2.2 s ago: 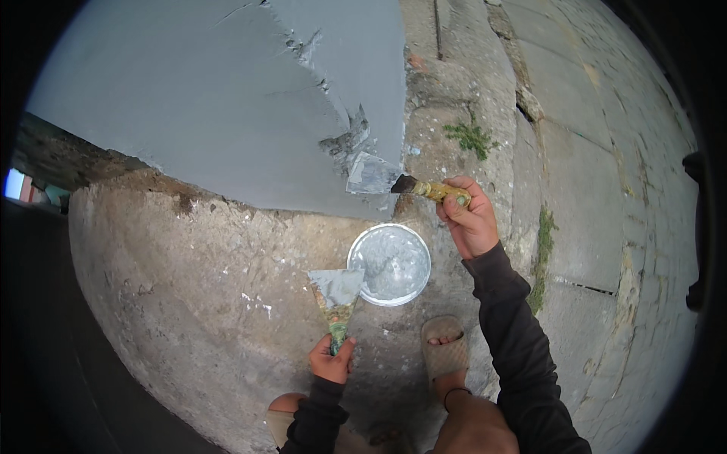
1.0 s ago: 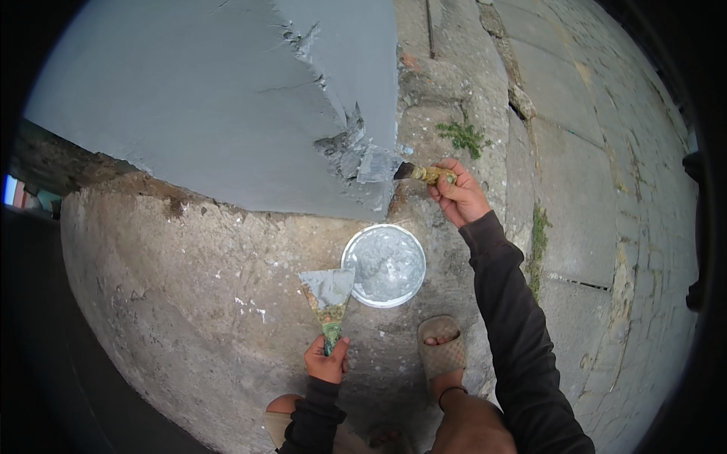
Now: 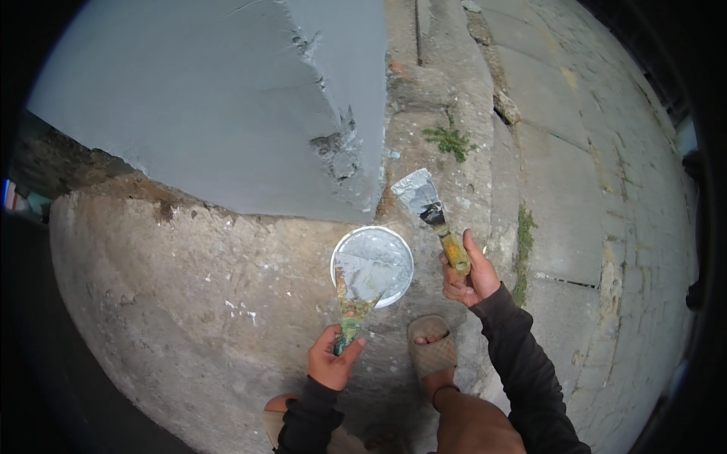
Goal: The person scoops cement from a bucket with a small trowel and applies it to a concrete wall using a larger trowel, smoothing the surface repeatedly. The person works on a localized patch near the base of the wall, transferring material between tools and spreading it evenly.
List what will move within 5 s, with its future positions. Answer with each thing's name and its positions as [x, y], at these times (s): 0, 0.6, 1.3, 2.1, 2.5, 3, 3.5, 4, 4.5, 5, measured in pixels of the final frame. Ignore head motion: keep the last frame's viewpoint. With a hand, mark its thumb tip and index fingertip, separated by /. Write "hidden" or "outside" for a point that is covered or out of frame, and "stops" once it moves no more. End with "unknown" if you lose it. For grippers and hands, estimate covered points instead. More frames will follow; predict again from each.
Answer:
small trowel with yellow handle: [435, 218] [470, 296] [464, 281] [457, 327] [444, 325] [448, 299] [459, 300] [449, 301] [457, 249] [401, 169]
wide trowel with green handle: [356, 304] [383, 325] [362, 351] [361, 303] [360, 305] [356, 308] [360, 313] [383, 318] [325, 311] [307, 334]
left hand: [361, 339]/[355, 334] [369, 365]/[366, 360] [343, 384]/[346, 375] [357, 344]/[342, 327] [353, 345]/[337, 325] [366, 359]/[355, 339] [367, 366]/[357, 344] [378, 368]/[369, 345] [335, 353]/[326, 345] [315, 364]/[306, 358]
right hand: [472, 231]/[444, 261] [496, 268]/[487, 284] [488, 245]/[496, 253] [471, 308]/[450, 348] [461, 320]/[449, 356] [470, 318]/[470, 320] [480, 320]/[483, 318] [470, 322]/[473, 317] [470, 285]/[460, 277] [425, 177]/[427, 158]

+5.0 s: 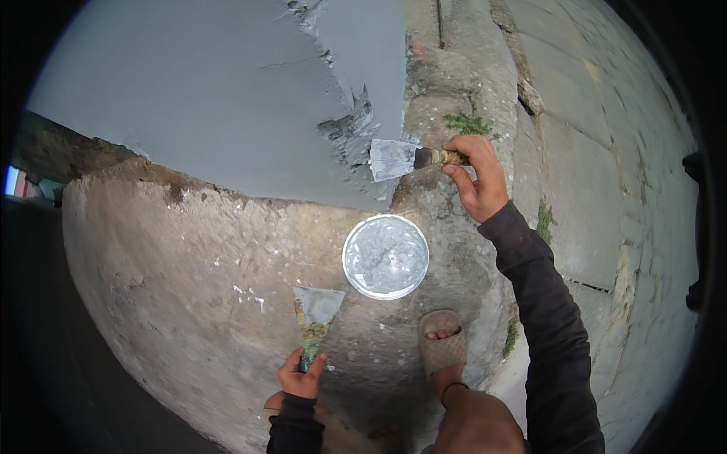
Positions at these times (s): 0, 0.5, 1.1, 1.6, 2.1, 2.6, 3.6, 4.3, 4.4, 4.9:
small trowel with yellow handle: [421, 158] [417, 142] [398, 196] [336, 206] [377, 178] [370, 189] [440, 183] [480, 198] [488, 191] [406, 141]
left hand: [322, 355]/[314, 349] [317, 353]/[309, 347] [328, 351]/[319, 342] [327, 354]/[317, 347] [326, 353]/[317, 344] [331, 352]/[322, 344] [327, 349]/[319, 346] [330, 343]/[321, 340] [331, 343]/[323, 340] [324, 348]/[316, 347]
right hand: [447, 167]/[450, 147] [440, 145]/[440, 129] [397, 215]/[399, 215] [302, 240]/[329, 237] [355, 224]/[380, 211] [361, 232]/[383, 219] [439, 212]/[445, 197] [500, 246]/[480, 191] [491, 210]/[486, 183] [417, 91]/[423, 125]

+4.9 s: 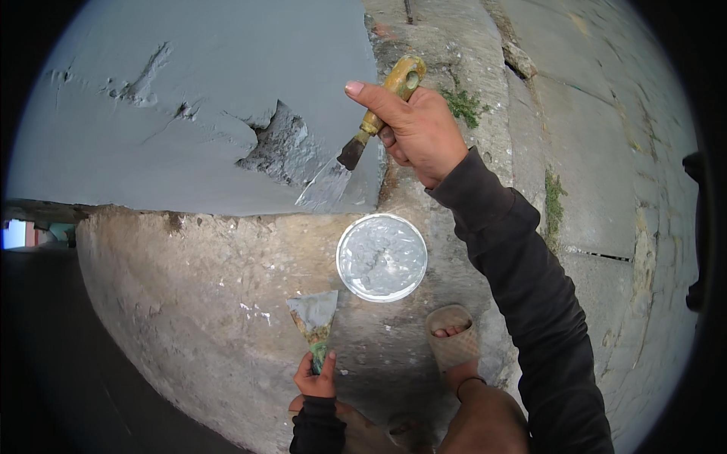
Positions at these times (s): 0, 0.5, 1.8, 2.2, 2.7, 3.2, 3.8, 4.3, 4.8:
small trowel with yellow handle: [356, 146] [385, 82] [446, 253] [414, 227] [408, 249] [428, 259] [412, 267] [374, 280] [403, 279]
wide trowel with green handle: [316, 327] [317, 327] [356, 324] [356, 323] stops
left hand: [331, 355]/[325, 354] [329, 354]/[323, 354] [354, 355]/[350, 352] [354, 350]/[353, 348] [359, 348]/[359, 345] stops
right hand: [354, 86]/[374, 122] [402, 33]/[415, 69] [467, 244]/[468, 231] [431, 218]/[432, 205] [424, 240]/[422, 227] [441, 257]/[445, 245] [419, 276]/[423, 260] [382, 287]/[365, 278] [412, 292]/[397, 279]

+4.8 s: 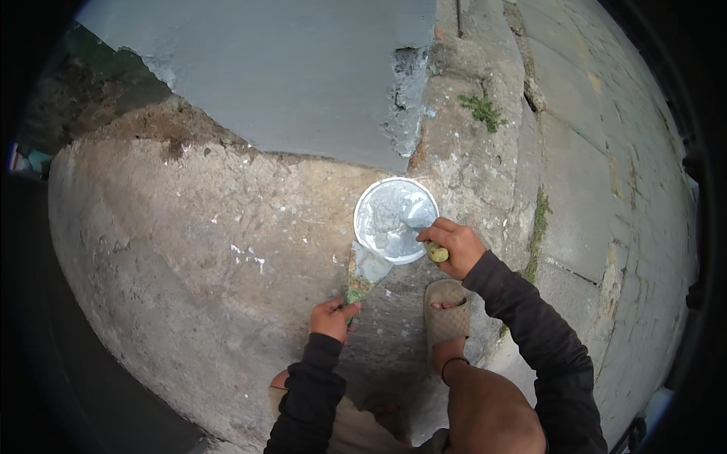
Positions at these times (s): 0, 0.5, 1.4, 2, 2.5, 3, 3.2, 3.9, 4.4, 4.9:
small trowel with yellow handle: [427, 236] [424, 234] [397, 233] [433, 220] [440, 238] [428, 242] [430, 239] [432, 221] [395, 219] [395, 218]
wide trowel with green handle: [362, 278] [363, 278] [354, 279] [358, 272] [359, 274] [361, 267] [361, 264] [367, 265] [368, 261] [370, 260]
left hand: [359, 304]/[356, 307] [359, 301]/[357, 304] [354, 299]/[350, 304] [356, 298]/[352, 299] [357, 298]/[353, 297] [354, 290]/[351, 295] [352, 284]/[348, 292] [361, 286]/[355, 287] stops
right hand: [432, 251]/[423, 234] [429, 253]/[422, 233] [392, 233]/[394, 224] [425, 232]/[431, 215] [456, 235]/[459, 227] [444, 244]/[448, 235] [448, 240]/[451, 231] [443, 227]/[446, 217] [394, 228]/[392, 212] [394, 231]/[391, 216]

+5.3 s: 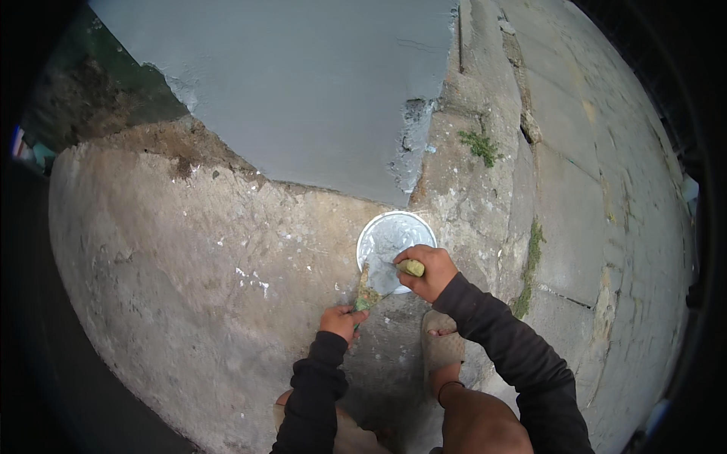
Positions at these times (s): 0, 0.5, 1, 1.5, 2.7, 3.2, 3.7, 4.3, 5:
small trowel with yellow handle: [401, 264] [419, 257] [452, 263] [426, 259] [456, 256] [447, 242] [446, 251] [440, 254] [472, 244]
left hand: [368, 310]/[362, 315] [365, 310]/[361, 312] [364, 314]/[361, 315] [378, 315]/[377, 320] [363, 310]/[367, 314] [358, 303]/[362, 308] [347, 299]/[351, 305] stops
right hand: [406, 271]/[404, 256] [427, 259]/[430, 248] [467, 265]/[469, 257] [441, 260]/[443, 250] [489, 278]/[485, 260] [484, 263]/[488, 249] [481, 258]/[477, 246] [479, 256]/[468, 248] [503, 272]/[496, 252]

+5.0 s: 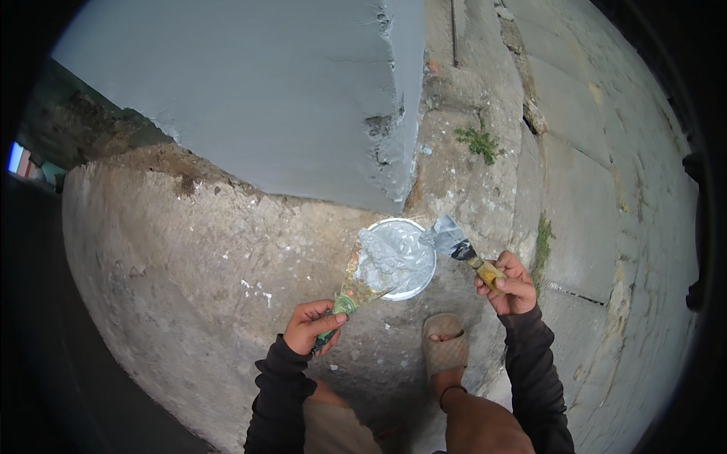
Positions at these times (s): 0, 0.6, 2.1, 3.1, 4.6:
small trowel with yellow handle: [466, 253] [442, 283] [467, 252] [459, 294] [435, 287]
wide trowel with green handle: [361, 287] [365, 314] [353, 306] [373, 294] [380, 294]
left hand: [342, 315]/[343, 322] [335, 340]/[337, 348] [321, 330]/[330, 334] [360, 333]/[354, 323] [381, 331]/[374, 321]
right hand: [499, 281]/[492, 260] [470, 294]/[472, 280] [490, 267]/[478, 262] [479, 311]/[477, 300] [455, 299]/[454, 284]

